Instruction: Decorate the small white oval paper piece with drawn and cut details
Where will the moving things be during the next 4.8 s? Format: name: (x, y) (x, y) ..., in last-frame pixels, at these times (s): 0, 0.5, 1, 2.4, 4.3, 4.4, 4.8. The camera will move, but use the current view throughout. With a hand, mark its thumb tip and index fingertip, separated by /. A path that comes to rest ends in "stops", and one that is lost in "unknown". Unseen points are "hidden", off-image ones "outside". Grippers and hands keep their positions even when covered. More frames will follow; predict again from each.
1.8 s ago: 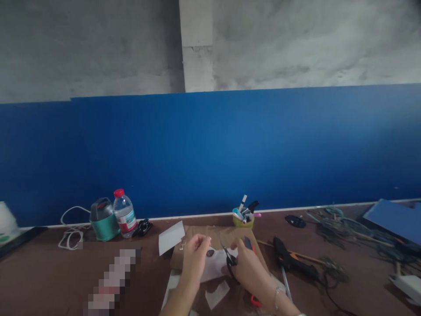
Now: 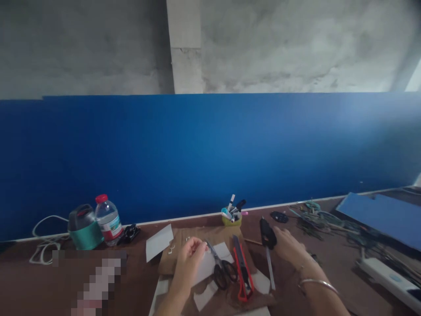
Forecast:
black hot glue gun: (268, 236) (235, 237) (228, 242) (228, 243) (262, 242) (258, 248) (257, 253)
right hand: (276, 244)/(269, 237) (226, 247)/(229, 257) (220, 254)/(225, 264) (220, 257)/(228, 268) (274, 248)/(258, 235) (276, 253)/(259, 241) (228, 247)/(222, 240)

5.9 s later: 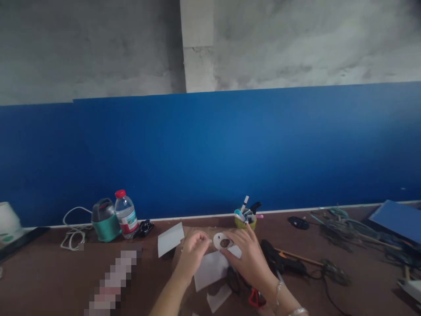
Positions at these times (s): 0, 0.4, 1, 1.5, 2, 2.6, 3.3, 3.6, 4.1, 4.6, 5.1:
right hand: (223, 248)/(221, 237) (223, 247)/(221, 236) (223, 246)/(221, 235) (223, 246)/(221, 236) (225, 244)/(224, 234) (223, 246)/(222, 236) (223, 246)/(222, 236) (223, 247)/(221, 237) (228, 242)/(227, 231) (224, 248)/(222, 231) (224, 247)/(222, 234)

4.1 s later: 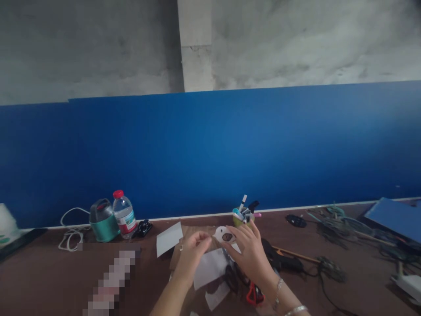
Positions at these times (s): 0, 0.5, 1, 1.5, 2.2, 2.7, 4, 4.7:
right hand: (226, 241)/(225, 230) (222, 247)/(221, 230) (222, 246)/(221, 233) (223, 245)/(222, 233) (222, 246)/(219, 234) stops

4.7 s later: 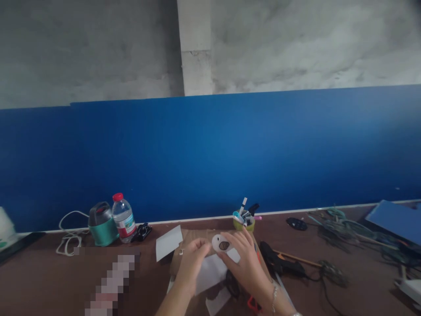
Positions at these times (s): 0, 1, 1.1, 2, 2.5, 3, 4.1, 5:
white oval paper piece with drawn details: (221, 243) (219, 243) (220, 243) (223, 235) (226, 236) (225, 235) (227, 234) (230, 231)
right hand: (221, 251)/(219, 236) (221, 250)/(221, 235) (222, 250)/(221, 239) (225, 240)/(220, 236) (232, 236)/(224, 240) (229, 239)/(224, 240) (231, 235)/(225, 237) (235, 231)/(226, 235)

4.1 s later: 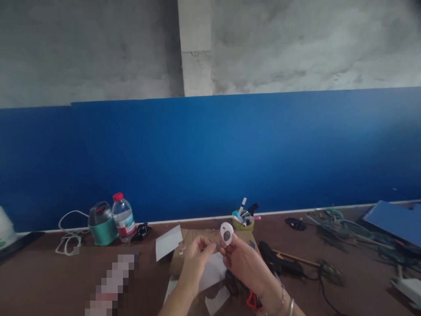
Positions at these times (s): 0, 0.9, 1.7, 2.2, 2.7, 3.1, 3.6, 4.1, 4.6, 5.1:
white oval paper piece with drawn details: (226, 233) (229, 230) (217, 244) (216, 245) (219, 242) (222, 241) (221, 242) (223, 244) (225, 244) (222, 246)
left hand: (215, 242)/(209, 250) (213, 242)/(212, 252) (219, 246)/(219, 243) (221, 247)/(219, 248) (218, 245)/(217, 247) (217, 244)/(215, 243) (216, 245)/(214, 245) (217, 246)/(214, 248) stops
right hand: (230, 234)/(224, 236) (234, 230)/(225, 234) (221, 254)/(218, 240) (220, 246)/(222, 254) (221, 242)/(220, 248) (223, 242)/(224, 251) (223, 243)/(224, 252) (222, 244)/(221, 249) (222, 247)/(224, 254) (221, 249)/(222, 255)

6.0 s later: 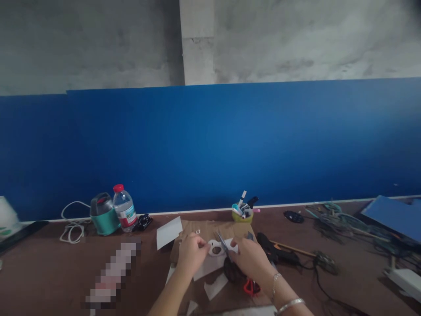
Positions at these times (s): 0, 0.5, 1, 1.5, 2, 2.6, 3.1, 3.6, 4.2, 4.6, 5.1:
black-handled scissors: (230, 260) (230, 260) (230, 260) (230, 260) (232, 261) (219, 246) outside outside outside outside (208, 272)
left hand: (207, 246)/(207, 251) (203, 241)/(202, 247) (199, 237)/(203, 236) (196, 235)/(205, 234) (187, 227)/(192, 224) (170, 251)/(170, 252) (171, 294)/(176, 281) (173, 280)/(178, 284) (175, 287)/(177, 292) (173, 286)/(178, 290) (185, 254)/(190, 252)
right hand: (234, 250)/(233, 248) (235, 252)/(233, 250) (234, 252)/(233, 250) (235, 251)/(233, 248) (236, 268)/(234, 258) (222, 252)/(218, 237) (192, 295)/outside (179, 312)/outside (175, 303)/outside (177, 290)/(179, 309) (206, 251)/(208, 254)

